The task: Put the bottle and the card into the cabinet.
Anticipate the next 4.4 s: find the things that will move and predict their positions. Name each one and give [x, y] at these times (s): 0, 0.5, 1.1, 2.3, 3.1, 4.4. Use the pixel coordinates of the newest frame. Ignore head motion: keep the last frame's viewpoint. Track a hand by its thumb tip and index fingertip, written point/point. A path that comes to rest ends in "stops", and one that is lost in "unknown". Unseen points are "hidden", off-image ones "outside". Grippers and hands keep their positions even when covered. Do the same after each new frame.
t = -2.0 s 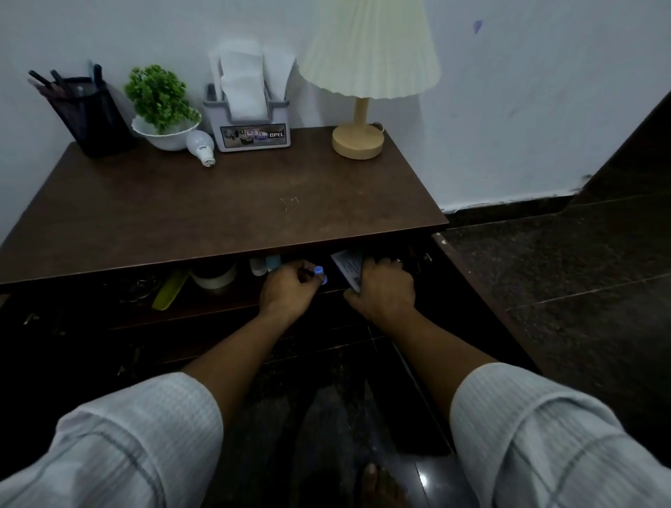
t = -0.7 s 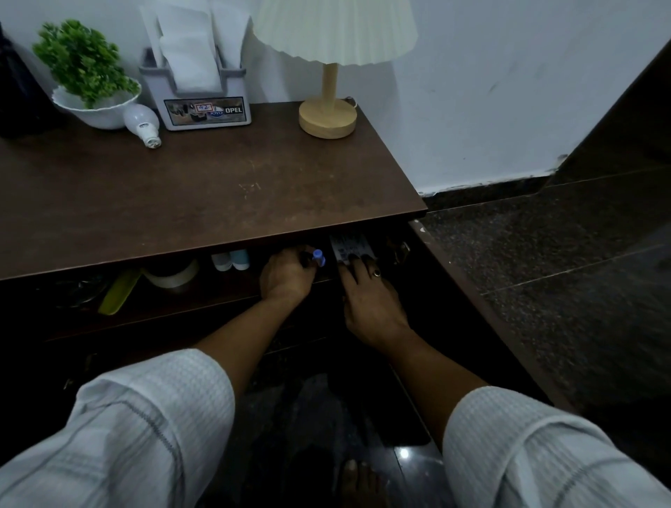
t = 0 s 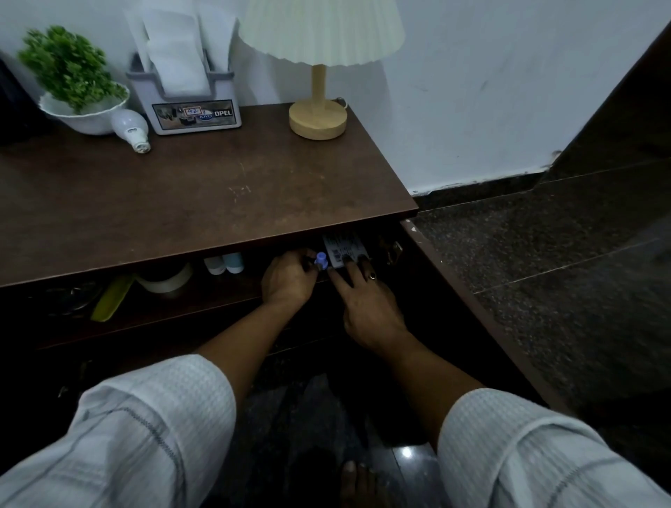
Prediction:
white light bulb: [131, 129] [131, 129] [131, 129] [131, 129] [139, 205] [281, 263]
left hand: [318, 261]/[315, 254] [319, 262]/[316, 253] [285, 283]/[279, 272] [86, 175]/[84, 164] [135, 225]/[133, 179] [269, 278]/[272, 268]
right hand: [353, 314]/[335, 267] [351, 313]/[334, 265] [336, 310]/[333, 283] [122, 188]/[128, 151] [136, 188]/[135, 191] [283, 270]/[282, 261]

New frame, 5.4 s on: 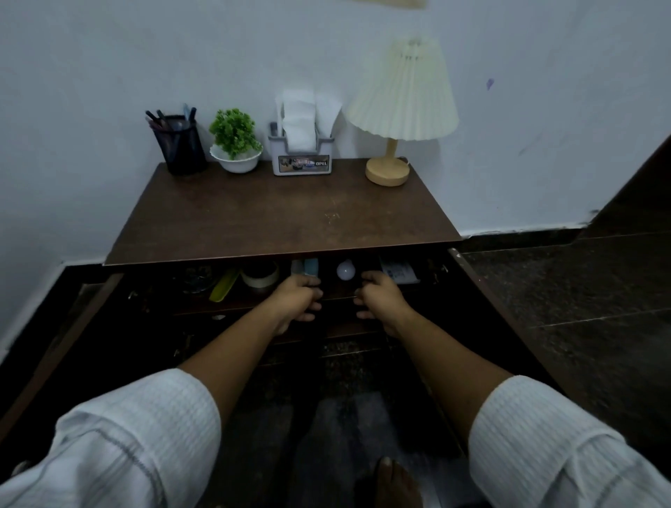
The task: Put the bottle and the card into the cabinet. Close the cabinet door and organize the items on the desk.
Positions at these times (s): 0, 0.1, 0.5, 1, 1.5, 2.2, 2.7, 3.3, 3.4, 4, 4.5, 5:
dark wooden cabinet door: [68, 377] [68, 377] [68, 377] [98, 413] [124, 393] [230, 352] [238, 314] [249, 333] stops
dark wooden cabinet door: [488, 335] [488, 335] [488, 335] [488, 335] [488, 335] [488, 335] [488, 335] [488, 335] [497, 370] [458, 369] [385, 323] [373, 303]
left hand: [318, 291]/[319, 281] [308, 294]/[313, 285] [247, 305]/[253, 300] [61, 337]/[66, 345] outside/[4, 446] [169, 375]/[192, 375] [257, 311]/[261, 291] [411, 320]/[419, 310] [453, 336]/[462, 326] [476, 372]/[485, 373] [320, 316]/[340, 315] [289, 262]/[303, 244]
right hand: [359, 292]/[361, 275] [361, 293]/[360, 276] [325, 295]/[322, 282] [178, 340]/[179, 327] [63, 420]/[61, 404] [216, 348]/[200, 358] [311, 287]/[305, 279] [449, 284]/[438, 281] [495, 289]/[486, 289] [523, 371]/[514, 382] [369, 333]/[358, 326] [336, 269]/[329, 261]

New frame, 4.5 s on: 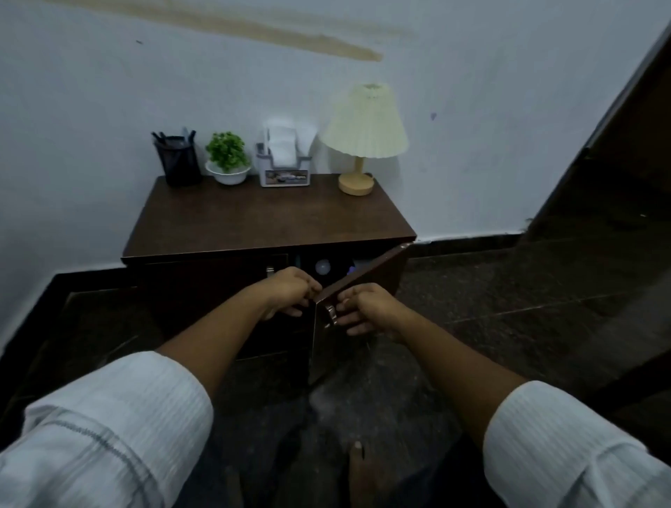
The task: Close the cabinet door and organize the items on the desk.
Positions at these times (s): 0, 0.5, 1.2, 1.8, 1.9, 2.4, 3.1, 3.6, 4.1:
dark wooden cabinet door: [359, 309] [349, 295] [346, 321] stops
left hand: [306, 291]/[321, 290] [281, 248]/[291, 237] [265, 186]/[252, 173] [269, 192]/[263, 174] [264, 194]/[259, 175] [218, 191]/[204, 168] [169, 187]/[158, 169] [167, 187]/[169, 167] [179, 198]/[171, 179]
right hand: [345, 303]/[335, 300] [317, 255]/[312, 250] [307, 184]/[312, 176] [309, 185]/[311, 172] [306, 186]/[309, 174] [241, 192]/[245, 178] [206, 201]/[203, 183] [187, 195]/[193, 172] [216, 201]/[210, 187]

